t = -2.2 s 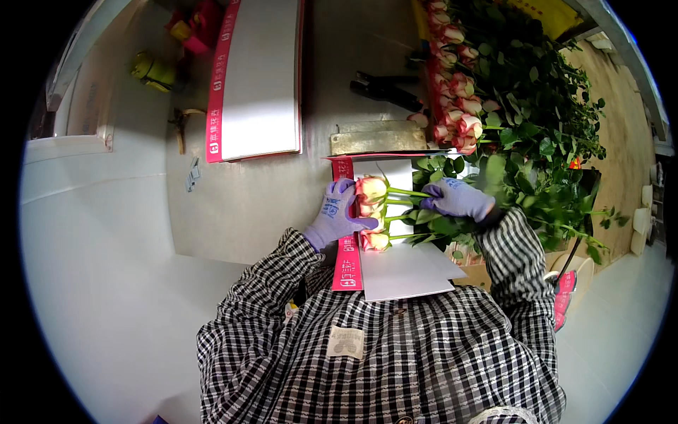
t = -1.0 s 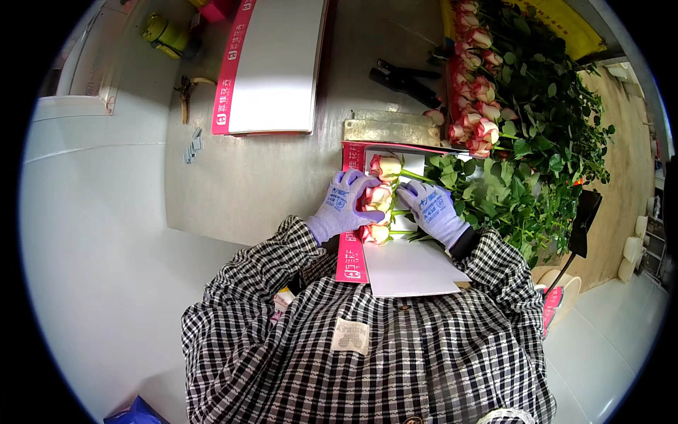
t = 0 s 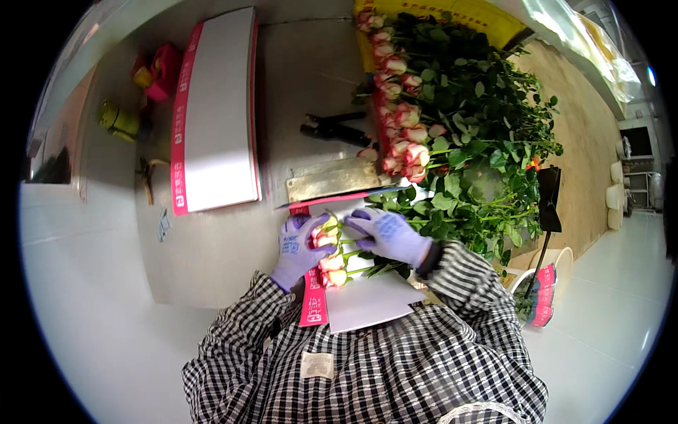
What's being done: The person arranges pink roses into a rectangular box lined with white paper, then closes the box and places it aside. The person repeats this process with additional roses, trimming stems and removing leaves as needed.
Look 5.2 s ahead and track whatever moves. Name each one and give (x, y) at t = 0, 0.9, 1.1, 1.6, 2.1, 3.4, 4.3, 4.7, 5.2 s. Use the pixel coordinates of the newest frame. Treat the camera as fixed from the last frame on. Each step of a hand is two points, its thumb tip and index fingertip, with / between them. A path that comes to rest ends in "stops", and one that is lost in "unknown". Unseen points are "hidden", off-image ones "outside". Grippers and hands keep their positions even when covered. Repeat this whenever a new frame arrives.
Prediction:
rose bouquet in pink and blue cardboard wrap: (355, 260) (355, 260) (355, 260) (355, 260) (355, 260) (341, 241) (344, 240) (351, 242) (342, 243)
pink and cream rose: (417, 156) (553, 255) (617, 189) (333, 208) (325, 211) hidden hidden hidden hidden
black plier stapler: (334, 129) (334, 129) (334, 129) (334, 129) (334, 129) (334, 129) (334, 129) (335, 125) (411, 222)
left hand: (332, 251)/(326, 221) (336, 234)/(326, 218) (337, 235)/(326, 218) (336, 233)/(318, 224) (337, 238)/(317, 227) (338, 265)/(345, 239) (361, 278)/(339, 236) (363, 276)/(352, 239) (359, 278)/(353, 244)
right hand: (362, 241)/(354, 222) (590, 158)/(596, 134) (611, 205)/(623, 190) (362, 216)/(351, 199) (351, 210)/(337, 197) (343, 210)/(328, 191) (346, 227)/(348, 216) (336, 133)/(352, 113) (435, 234)/(430, 204)

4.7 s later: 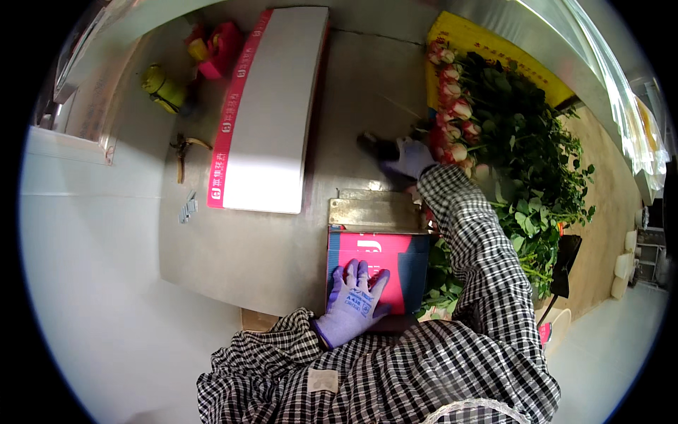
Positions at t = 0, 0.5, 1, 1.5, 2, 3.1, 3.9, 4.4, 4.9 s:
rose bouquet in pink and blue cardboard wrap: (381, 272) (372, 271) (374, 275) (386, 280) (381, 273) (477, 266) (488, 277) (498, 295) (498, 273)
black plier stapler: (383, 152) (440, 262) (461, 257) (319, 279) (383, 369) (512, 320) (516, 251) (518, 271) (531, 294)
left hand: (387, 308)/(384, 271) (382, 308)/(384, 275) (360, 287)/(364, 263) (366, 274)/(372, 258) (330, 268)/(322, 277) (429, 281)/(418, 271) (487, 241)/(479, 236) (496, 280)/(488, 279) (494, 259)/(490, 233)
right hand: (384, 161)/(402, 143) (460, 278)/(460, 248) (452, 292)/(455, 268) (303, 272)/(310, 272) (366, 370)/(377, 363) (509, 320)/(500, 324) (529, 238)/(522, 229) (533, 256)/(524, 248) (527, 310)/(519, 303)

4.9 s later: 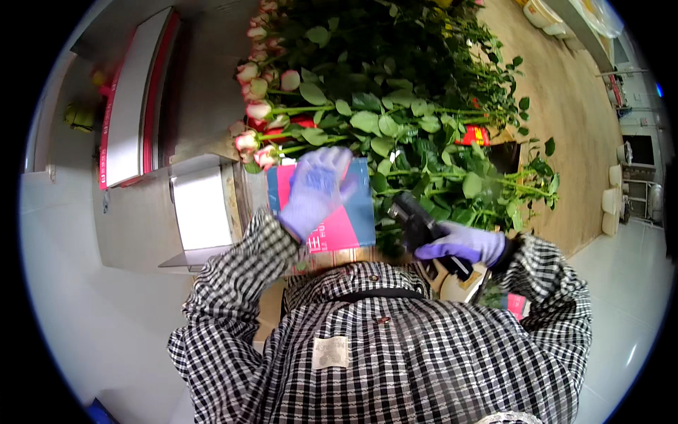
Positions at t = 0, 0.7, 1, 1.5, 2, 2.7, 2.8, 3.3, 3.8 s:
rose bouquet in pink and blue cardboard wrap: (355, 205) (356, 190) (360, 188) (325, 198) (368, 158) (506, 224) (497, 219) (510, 211) (476, 196)
black plier stapler: (426, 233) (416, 249) (410, 263) (398, 262) (198, 105) hidden hidden hidden hidden
black stem cutter lever: (506, 170) (506, 170) (506, 170) (506, 170) (506, 170) (506, 230) (507, 225) (520, 198) (475, 220)
left hand: (356, 189)/(345, 157) (372, 265)/(371, 253) (370, 225)/(373, 226) (331, 240)/(334, 211) (330, 249)/(329, 221) (527, 195)/(527, 159) (512, 199)/(509, 159) (505, 209)/(507, 174) (497, 197)/(501, 172)
right hand: (418, 256)/(412, 249) (408, 253)/(401, 264) (403, 275)/(400, 263) (409, 296)/(401, 281) (202, 126)/(215, 99) (496, 268)/(498, 260) (506, 246)/(504, 240) (524, 201)/(518, 202) (487, 285)/(486, 283)

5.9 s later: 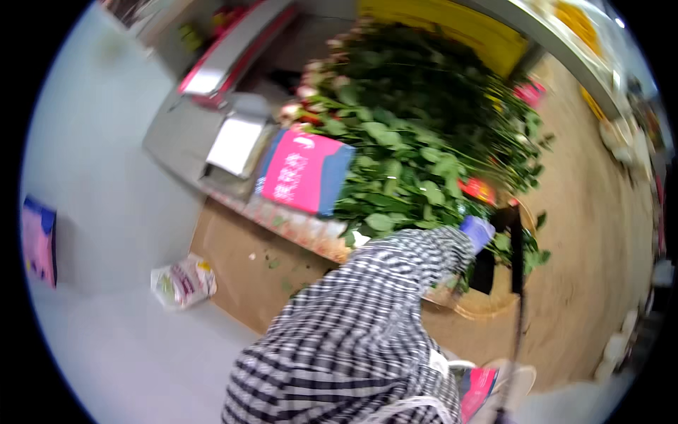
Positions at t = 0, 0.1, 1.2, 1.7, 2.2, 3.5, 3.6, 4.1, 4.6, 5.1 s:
rose bouquet in pink and blue cardboard wrap: (355, 185) (355, 187) (343, 186) (345, 183) (376, 166) (447, 212) (442, 192) (435, 209) (463, 211) (370, 209)
black stem cutter lever: (517, 276) (511, 280) (498, 254) stops
yellow rubber band: hidden hidden hidden (573, 26) (623, 48) (517, 220) (493, 235) (515, 261) (525, 246) (484, 249)
left hand: (484, 237)/(483, 235) (480, 231)/(479, 232) (449, 234)/(454, 226) (453, 235)/(460, 224) (479, 227)/(485, 200) (480, 252)/(502, 235) (484, 240)/(503, 219) (469, 257)/(492, 237) (510, 271)/(521, 233) (296, 168)/(292, 157)
right hand: (572, 357)/(566, 355) (517, 359)/(514, 359) (552, 19)/(559, 22) (572, 23)/(574, 27) unknown

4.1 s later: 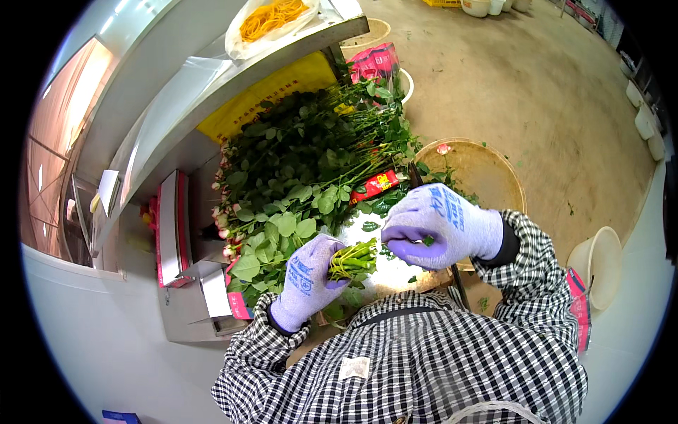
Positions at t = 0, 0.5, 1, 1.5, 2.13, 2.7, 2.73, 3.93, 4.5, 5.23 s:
rose bouquet in pink and blue cardboard wrap: (275, 276) (403, 228) (310, 270) (220, 291) (395, 334) (416, 364) (416, 360) (464, 341) (363, 344) (393, 419)
yellow rubber band: (371, 252) (423, 204) (436, 215) (467, 190) (559, 99) (625, 177) (621, 169) (387, 280) hidden hidden
clear plastic sleeve: (180, 104) (180, 104) (180, 104) (180, 104) (177, 102) (179, 99) (176, 99) (316, 271) (324, 334) outside
left hand: (349, 273)/(344, 250) (425, 238)/(410, 199) (261, 281)/(256, 275) (280, 333)/(284, 323) (149, 148)/(153, 147) (143, 129)/(147, 128) (136, 129)/(141, 126) (350, 271)/(346, 271) (392, 329)/(395, 324) (317, 368)/(325, 363)
right hand: (395, 249)/(400, 242) (483, 177)/(473, 170) (395, 304)/(390, 305) (374, 264)/(369, 244) (449, 327)/(466, 306) (450, 339)/(465, 327) (451, 338)/(465, 326) (482, 351)/(482, 327) (343, 272)/(349, 257) (463, 308)/(496, 265)

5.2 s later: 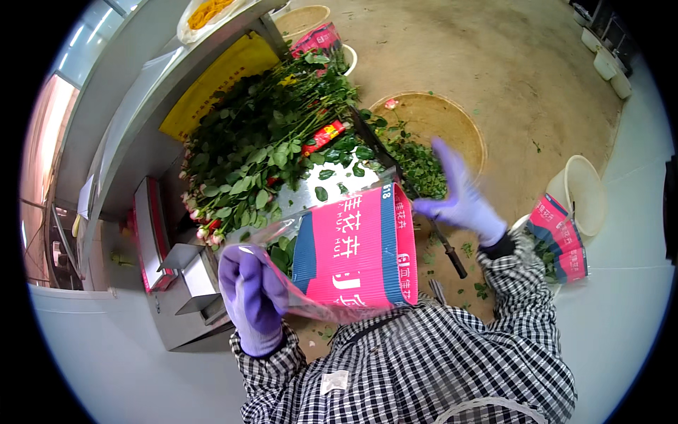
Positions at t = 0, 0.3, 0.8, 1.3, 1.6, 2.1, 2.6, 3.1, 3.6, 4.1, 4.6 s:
rose bouquet in pink and blue cardboard wrap: (328, 252) (392, 248) (557, 310) (542, 235) (542, 283) stops
clear plastic sleeve: (302, 254) (487, 284) (596, 309) (556, 247) (537, 304) hidden hidden hidden hidden hidden hidden
white cardboard sheet with pink edge: (146, 233) (146, 233) (146, 233) (146, 233) (146, 233) (147, 247) (136, 261) (219, 295) (216, 298) (213, 302) (203, 304)
long white creased cardboard insert: (85, 197) (85, 197) (85, 197) (85, 197) (85, 197) (85, 197) (85, 197) (85, 197) (87, 185) (181, 226) (196, 257)
left hand: (261, 260)/(273, 258) (493, 292)/(488, 290) (577, 346)/(582, 338) (393, 297)/(389, 287) (329, 367)/(328, 357) (235, 384)/(236, 379) (134, 318)/(125, 309) (209, 300)/(204, 280) (210, 301)/(206, 280) (211, 302)/(211, 281) (197, 293)/(190, 278)
right hand: (417, 194)/(434, 142) (460, 270)/(449, 260) (552, 356)/(561, 345) (549, 232)/(544, 233) (383, 322)/(382, 317) (151, 285)/(146, 269) (127, 280)/(133, 276) (120, 315)/(131, 300) (91, 153)/(96, 141) (200, 288)/(209, 286) (211, 283)/(221, 280)

